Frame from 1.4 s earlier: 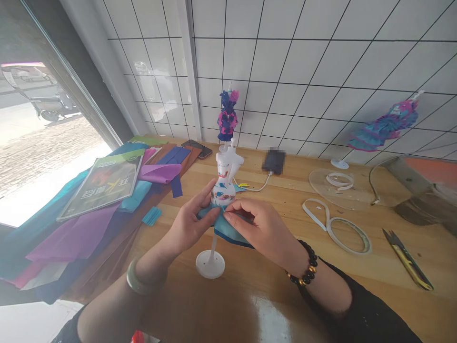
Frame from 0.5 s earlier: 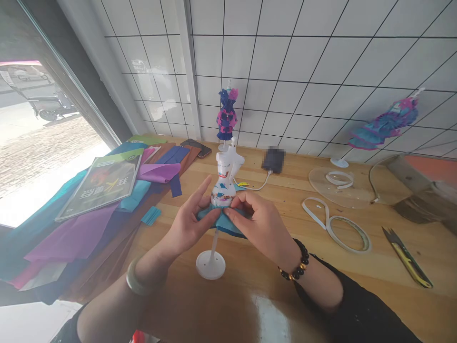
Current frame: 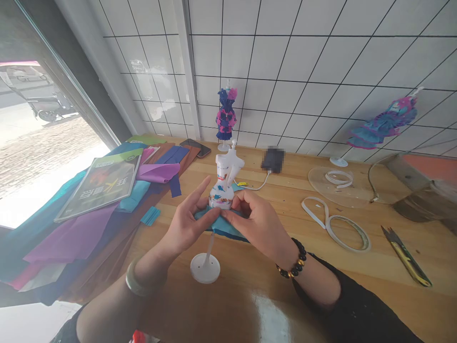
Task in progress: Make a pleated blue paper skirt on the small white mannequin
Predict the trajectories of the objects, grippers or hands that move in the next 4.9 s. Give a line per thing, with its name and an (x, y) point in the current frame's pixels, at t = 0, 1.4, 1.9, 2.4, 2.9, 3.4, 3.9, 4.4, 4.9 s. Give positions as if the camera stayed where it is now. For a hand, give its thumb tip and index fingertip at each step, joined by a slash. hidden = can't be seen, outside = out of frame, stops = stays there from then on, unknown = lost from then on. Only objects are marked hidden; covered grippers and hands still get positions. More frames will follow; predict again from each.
small white mannequin with blue paper skirt: (221, 198) (222, 200) (221, 200) (217, 201) (206, 198) (205, 197) (206, 197) (200, 192) (200, 190)
light blue paper strip with dark blue edge: (231, 228) (236, 228) (237, 228) (239, 226) (223, 203) (227, 202) (229, 199) (225, 190) (230, 189)
left hand: (218, 210)/(207, 177) (207, 201)/(204, 177) (218, 205)/(222, 190) (220, 205)/(218, 189) (210, 194)/(197, 181) (212, 195)/(198, 181) (212, 194)/(197, 178) (203, 187)/(195, 173) (204, 188)/(199, 174)
right hand: (225, 212)/(237, 213) (223, 207)/(239, 210) (223, 208)/(238, 210) (226, 202)/(233, 209) (221, 217)/(220, 217) (221, 215)/(224, 224) (216, 224)/(220, 236) (218, 231)/(235, 250) (302, 225)/(296, 222)

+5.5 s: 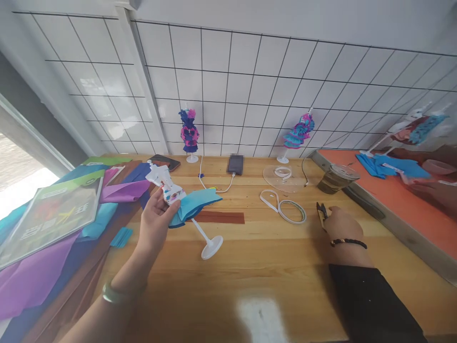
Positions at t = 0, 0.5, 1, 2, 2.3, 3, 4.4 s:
black and yellow thread snips: (323, 215) (316, 210) (308, 203) (202, 235) stops
left hand: (181, 201)/(167, 185) (181, 200)/(171, 187) (180, 201)/(169, 186) (180, 201)/(164, 185) (185, 205)/(169, 185) (186, 208)/(170, 185) (185, 209)/(168, 186)

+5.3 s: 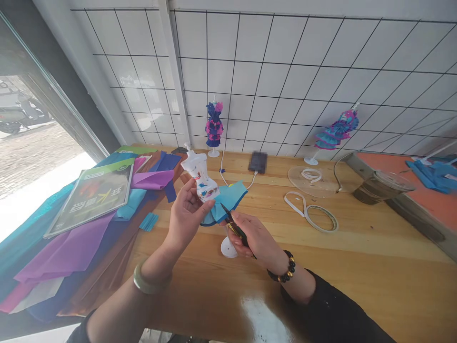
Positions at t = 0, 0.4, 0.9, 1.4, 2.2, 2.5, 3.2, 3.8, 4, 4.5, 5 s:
small white mannequin with blue paper skirt: (209, 196) (210, 197) (211, 197) (211, 197) (212, 197) (210, 197) (216, 206) (223, 218) (224, 218) (222, 215) (216, 207)
black and yellow thread snips: (238, 231) (238, 230) (237, 231) (239, 231) (238, 233) (237, 233) (279, 194) (251, 213) (250, 214) (252, 210) (239, 229)
light blue paper strip with dark blue edge: (233, 193) (233, 196) (241, 188) (250, 198) (245, 193) (246, 193) (238, 201) (242, 228) (242, 227) (244, 227) (240, 211)
left hand: (214, 201)/(197, 178) (215, 202)/(197, 179) (216, 202)/(199, 178) (216, 203)/(201, 179) (217, 204)/(201, 178) (214, 200)/(198, 178) (216, 204)/(203, 180) (226, 214)/(220, 193) (226, 218)/(223, 194) (224, 215)/(220, 193) (216, 208)/(207, 185)
right hand: (232, 211)/(224, 226) (232, 210)/(226, 227) (232, 210)/(225, 227) (233, 209)/(233, 232) (231, 211)/(227, 228) (231, 211)/(223, 227) (263, 197)/(266, 193) (239, 218)/(238, 212) (238, 221)/(238, 215) (241, 213)/(240, 209) (237, 215)/(227, 220)

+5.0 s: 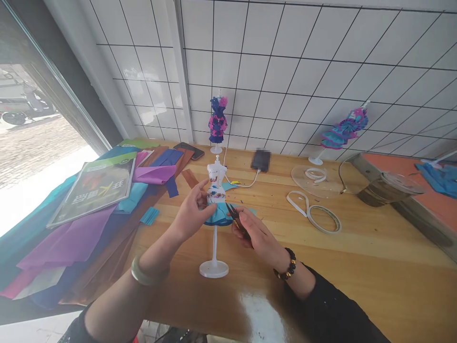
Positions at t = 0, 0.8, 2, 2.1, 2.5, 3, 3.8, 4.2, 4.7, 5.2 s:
small white mannequin with blue paper skirt: (217, 204) (214, 203) (215, 201) (215, 201) (215, 200) (214, 199) (214, 195) (214, 193) (209, 192) (213, 200)
black and yellow thread snips: (241, 227) (239, 236) (239, 235) (238, 234) (236, 235) (234, 233) (239, 233) (240, 234) (240, 235) (260, 201)
light blue paper strip with dark blue edge: (241, 209) (237, 212) (240, 212) (241, 212) (239, 206) (240, 203) (228, 192) (226, 195) (224, 192) (237, 211)
left hand: (217, 205)/(209, 181) (214, 204)/(210, 182) (216, 203)/(210, 180) (217, 203)/(210, 180) (215, 201)/(207, 179) (217, 202)/(207, 178) (214, 206)/(206, 178) (213, 206)/(210, 181) (209, 200)/(198, 174) (211, 196)/(210, 178)
right hand: (239, 212)/(228, 217) (231, 216)/(220, 228) (232, 213)/(224, 228) (232, 213)/(228, 231) (229, 212)/(230, 231) (229, 213)/(228, 229) (231, 213)/(236, 234) (229, 214)/(235, 231) (230, 216)/(227, 231) (251, 202)/(247, 202)

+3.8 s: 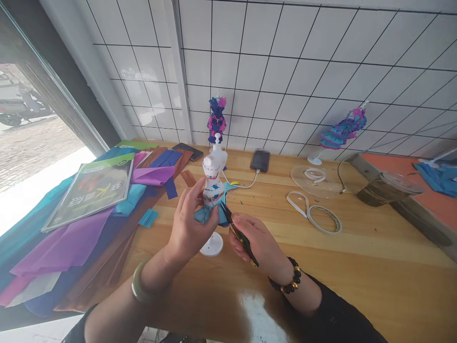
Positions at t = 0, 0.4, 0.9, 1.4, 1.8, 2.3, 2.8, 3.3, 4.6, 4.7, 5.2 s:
small white mannequin with blue paper skirt: (214, 196) (214, 194) (209, 194) (213, 201) (213, 201) (219, 206) (221, 206) (228, 213) stops
black and yellow thread snips: (240, 235) (241, 236) (241, 238) (260, 203) (265, 206) (295, 203) (264, 215) (270, 215) stops
light blue paper strip with dark blue edge: (228, 193) (226, 197) (224, 194) (238, 212) (241, 214) (266, 217) (259, 221) (278, 210) stops
left hand: (213, 208)/(206, 179) (213, 208)/(210, 182) (209, 202)/(197, 175) (211, 197)/(210, 179) (212, 197)/(212, 182) (219, 204)/(219, 188) (221, 205)/(218, 187) (228, 213)/(223, 188) (229, 217)/(231, 193) (230, 217)/(231, 193) (230, 216)/(226, 189)
right hand: (231, 215)/(237, 237) (229, 216)/(236, 233) (231, 218)/(227, 233) (251, 203)/(247, 203) (252, 216)/(249, 209) (281, 212)/(281, 208) (259, 218)/(262, 211) (253, 227)/(242, 213) (246, 231)/(230, 218) stops

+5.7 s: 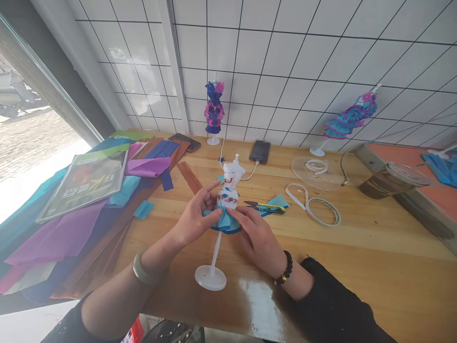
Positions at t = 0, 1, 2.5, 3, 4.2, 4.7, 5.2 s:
left hand: (225, 211)/(222, 182) (222, 201)/(216, 181) (229, 210)/(222, 188) (229, 207)/(222, 187) (230, 210)/(220, 184) stops
right hand: (241, 227)/(226, 209) (247, 225)/(235, 206) (235, 233)/(226, 230) (234, 234)/(224, 233) (236, 231)/(227, 227) (232, 234)/(225, 231) (233, 233)/(227, 233)

